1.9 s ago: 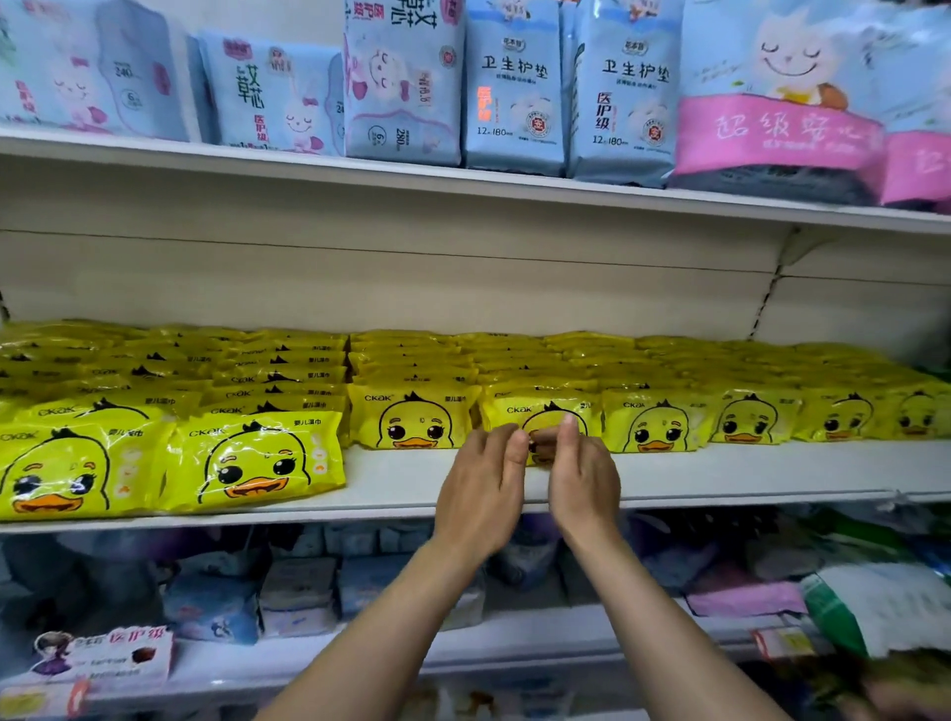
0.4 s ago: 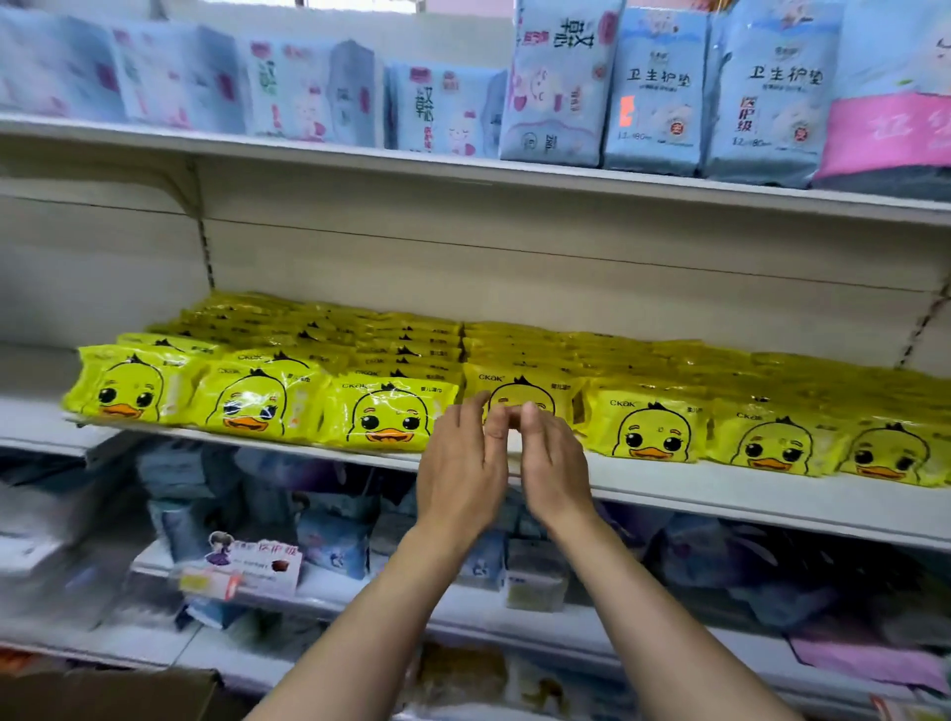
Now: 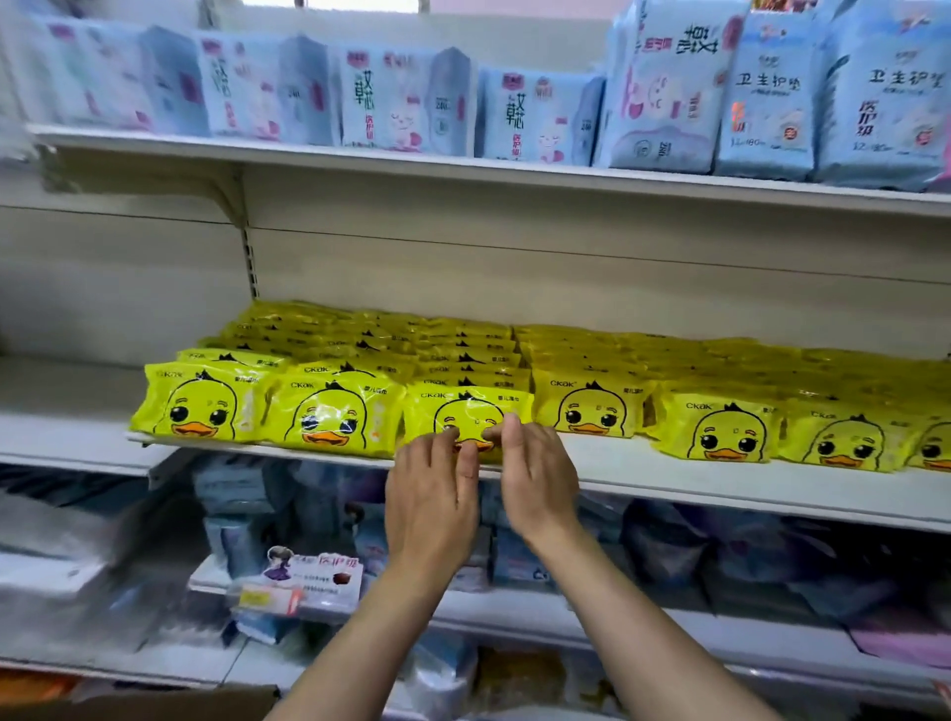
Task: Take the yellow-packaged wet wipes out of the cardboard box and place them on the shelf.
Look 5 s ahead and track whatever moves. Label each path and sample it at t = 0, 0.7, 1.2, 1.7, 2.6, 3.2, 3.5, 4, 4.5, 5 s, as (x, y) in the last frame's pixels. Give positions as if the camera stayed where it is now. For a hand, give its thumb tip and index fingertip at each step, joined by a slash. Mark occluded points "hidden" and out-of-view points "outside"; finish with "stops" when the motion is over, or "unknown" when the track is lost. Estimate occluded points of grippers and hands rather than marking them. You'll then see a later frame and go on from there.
yellow duck wet wipes pack: (467, 421) (458, 397) (460, 389) (464, 386) (471, 381) (470, 380) (472, 380) (474, 393) stops
yellow duck wet wipes pack: (333, 413) (333, 413) (333, 413) (333, 413) (333, 413) (333, 413) (333, 413) (333, 413) (333, 413) (334, 391)
left hand: (467, 439)/(458, 435) (461, 402)/(451, 386) (456, 386)/(457, 384) (460, 376)/(445, 382) (464, 366)/(447, 357) (463, 376)/(455, 364) (462, 376)/(456, 369) (443, 382)/(443, 370) (293, 426)/(314, 424) (306, 409)/(324, 400)
right hand: (515, 417)/(483, 436) (496, 397)/(482, 406) (489, 376)/(467, 406) (488, 375)/(462, 400) (500, 368)/(468, 386) (491, 375)/(477, 377) (485, 380)/(467, 375) (489, 376)/(464, 377) (366, 415)/(340, 425) (340, 397)/(345, 406)

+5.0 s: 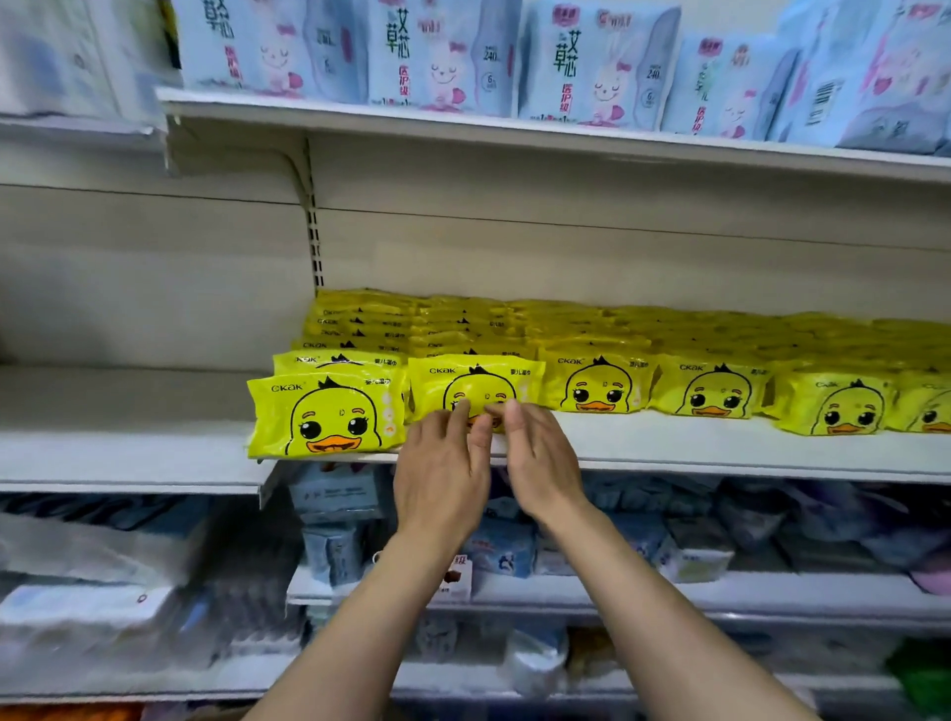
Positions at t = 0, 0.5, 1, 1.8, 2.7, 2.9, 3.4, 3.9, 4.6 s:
yellow duck wet wipes pack: (328, 415) (328, 415) (328, 415) (328, 415) (328, 415) (324, 415) (329, 393) (339, 381) (331, 377)
left hand: (480, 415)/(461, 401) (480, 389)/(467, 382) (474, 367)/(458, 381) (477, 366)/(460, 379) (413, 390)/(412, 395) (326, 432)/(333, 435) (285, 404)/(309, 397) (298, 393)/(322, 388) (287, 358)/(310, 384)
right hand: (515, 401)/(484, 406) (505, 377)/(484, 391) (507, 356)/(477, 376) (507, 360)/(473, 373) (500, 388)/(465, 401) (404, 417)/(383, 420) (323, 410)/(335, 417) (323, 393)/(344, 407) (337, 371)/(350, 394)

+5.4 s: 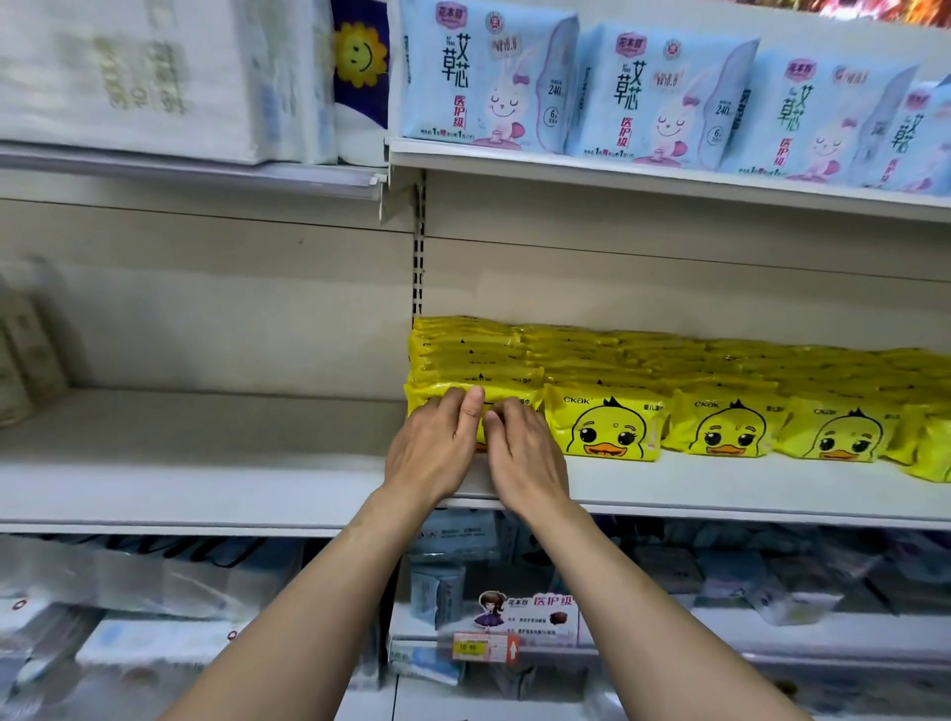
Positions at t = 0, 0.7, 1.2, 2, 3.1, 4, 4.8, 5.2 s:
left hand: (477, 391)/(474, 416) (471, 387)/(467, 413) (458, 397)/(467, 409) (465, 392)/(480, 404) (609, 454)/(590, 424) (485, 421)/(442, 382) (514, 372)/(474, 342) (523, 344)/(473, 337)
right hand: (489, 411)/(490, 422) (477, 422)/(476, 435) (510, 411)/(483, 413) (505, 407)/(486, 405) (661, 428)/(619, 429) (560, 425)/(536, 398) (586, 355)/(568, 375) (567, 349)/(563, 336)

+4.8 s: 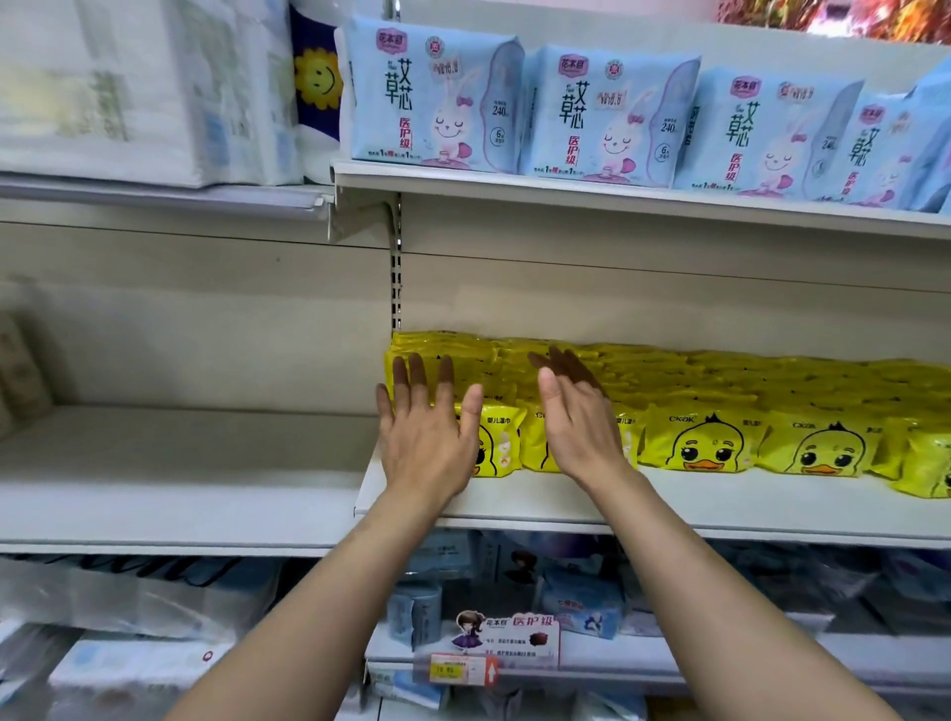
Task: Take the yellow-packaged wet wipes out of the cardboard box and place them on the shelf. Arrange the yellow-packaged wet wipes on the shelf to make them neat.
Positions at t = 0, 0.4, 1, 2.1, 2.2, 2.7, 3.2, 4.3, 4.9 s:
left hand: (477, 388)/(443, 358) (494, 359)/(448, 352) (495, 344)/(472, 335) (492, 337)/(472, 328) (498, 327)/(474, 325) (489, 392)/(474, 397) (491, 468)/(474, 476) (499, 597)/(495, 603) outside
right hand: (550, 371)/(539, 390) (540, 364)/(539, 350) (530, 362)/(530, 348) (528, 340)/(525, 340) (534, 338)/(533, 339) (579, 410)/(568, 417) (567, 441)/(568, 462) (593, 622)/(595, 614) outside

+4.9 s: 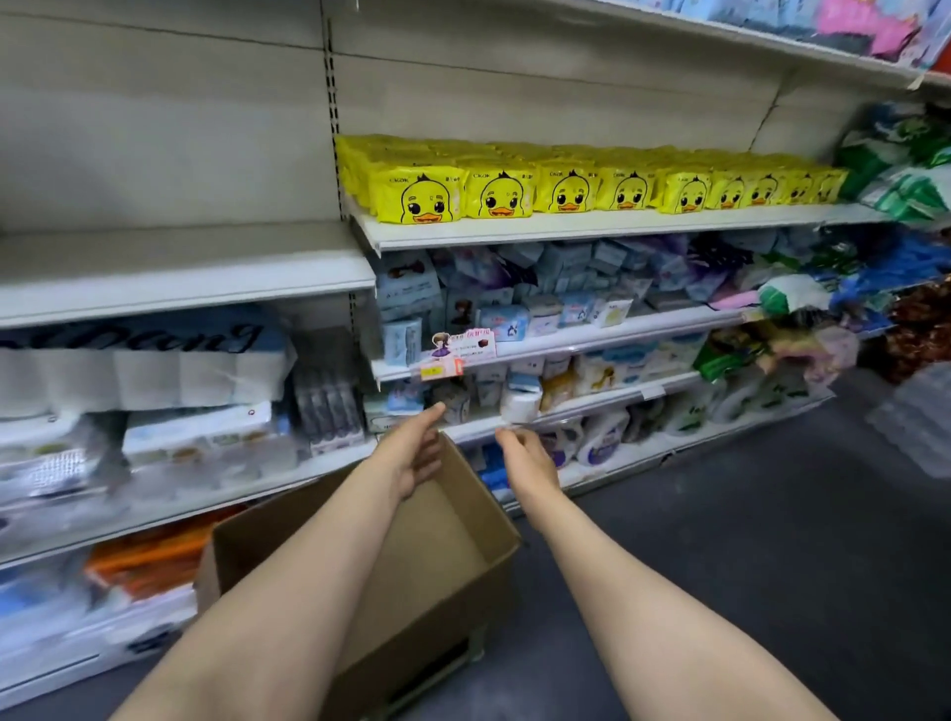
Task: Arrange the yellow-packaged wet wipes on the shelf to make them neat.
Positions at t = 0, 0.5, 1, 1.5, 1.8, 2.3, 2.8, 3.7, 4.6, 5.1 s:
open brown cardboard box: (379, 572) (333, 570) (341, 554) (358, 575) (365, 588) (501, 580) (752, 530) outside outside outside
left hand: (447, 405)/(438, 421) (387, 427)/(380, 441) (351, 440)/(348, 462) (348, 478)/(328, 484) (346, 492)/(336, 499) (480, 478)/(468, 487) (696, 433)/(678, 446) outside/(939, 384) outside outside
right hand: (502, 429)/(507, 435) (455, 479)/(457, 494) (425, 553)/(429, 586) (418, 613)/(413, 639) (430, 641)/(418, 670) (610, 636)/(602, 661) (891, 576)/(870, 595) outside outside outside

